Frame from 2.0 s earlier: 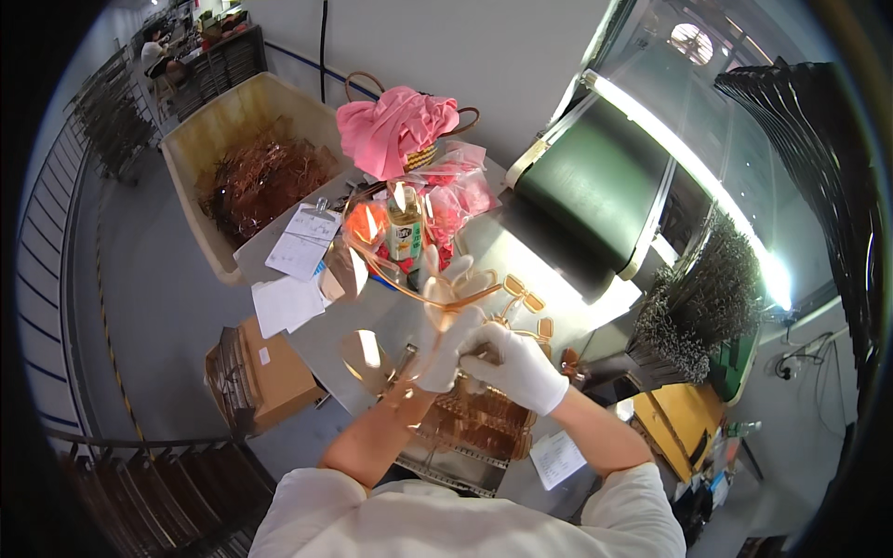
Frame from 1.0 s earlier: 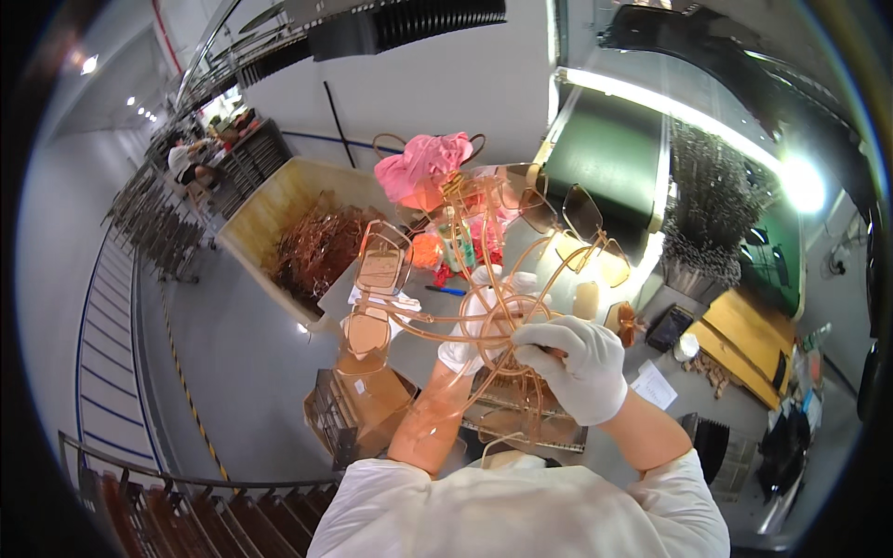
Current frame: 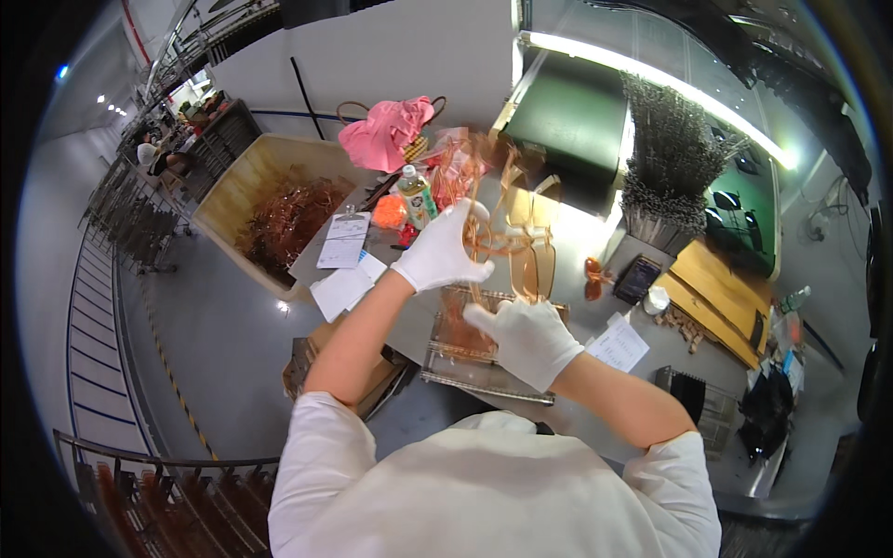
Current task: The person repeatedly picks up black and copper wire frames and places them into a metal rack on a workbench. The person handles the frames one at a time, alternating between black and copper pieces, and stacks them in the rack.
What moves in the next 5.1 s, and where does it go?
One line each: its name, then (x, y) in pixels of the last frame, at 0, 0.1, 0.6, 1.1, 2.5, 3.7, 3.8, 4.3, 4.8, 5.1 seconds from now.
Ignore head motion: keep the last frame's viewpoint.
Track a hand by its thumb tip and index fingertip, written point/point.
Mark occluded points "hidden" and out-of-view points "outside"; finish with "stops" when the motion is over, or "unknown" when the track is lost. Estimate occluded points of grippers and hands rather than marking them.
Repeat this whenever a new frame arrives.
bunch of amber plastic lens sprues: (481, 240) (471, 249) (505, 287) (424, 307) hidden hidden hidden hidden hidden hidden
stack of amber lenses: hidden hidden (595, 301) (638, 336) (578, 364) (454, 381) (452, 372) (444, 376) stops
left hand: (486, 261)/(479, 215) (468, 273)/(467, 227) (491, 286)/(509, 280) (445, 350)/(462, 276) (471, 335)/(475, 311) (420, 407)/(438, 392) (415, 403)/(423, 391) (396, 400)/(404, 394) (399, 386)/(402, 377) (422, 375)/(424, 352)
right hand: (489, 340)/(476, 315) (506, 387)/(495, 374) (635, 296)/(563, 311) (612, 330)/(606, 289) (556, 379)/(558, 331) (436, 410)/(440, 373) (433, 400)/(439, 366) (425, 401)/(425, 372) (442, 409)/(437, 370) (457, 409)/(454, 371)

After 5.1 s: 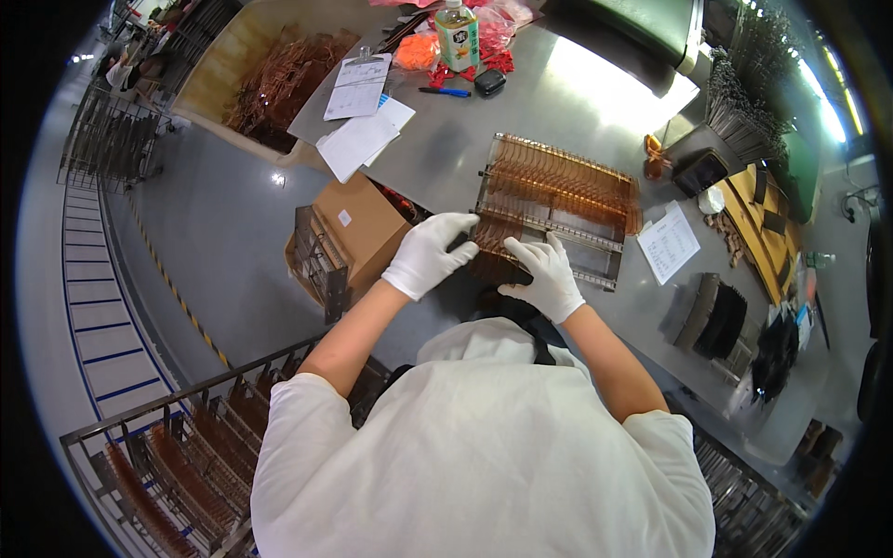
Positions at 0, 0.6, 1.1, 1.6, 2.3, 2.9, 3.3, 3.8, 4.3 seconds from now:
thin metal rod: hidden hidden hidden hidden hidden (762, 36) (754, 6) (493, 115) (435, 161)
left hand: (471, 246)/(474, 216) (493, 249)/(497, 203) (490, 266)/(497, 213) (518, 277)/(536, 236) (515, 212)/(526, 174) (531, 201)/(546, 169) (528, 114)/(530, 76) (460, 105)/(464, 89) (428, 151)/(433, 153)
right hand: (505, 287)/(508, 241) (503, 283)/(513, 246) (496, 298)/(501, 244) (708, 175)/(710, 162) (775, 47)/(779, 52) (760, 20)/(760, 10) unknown

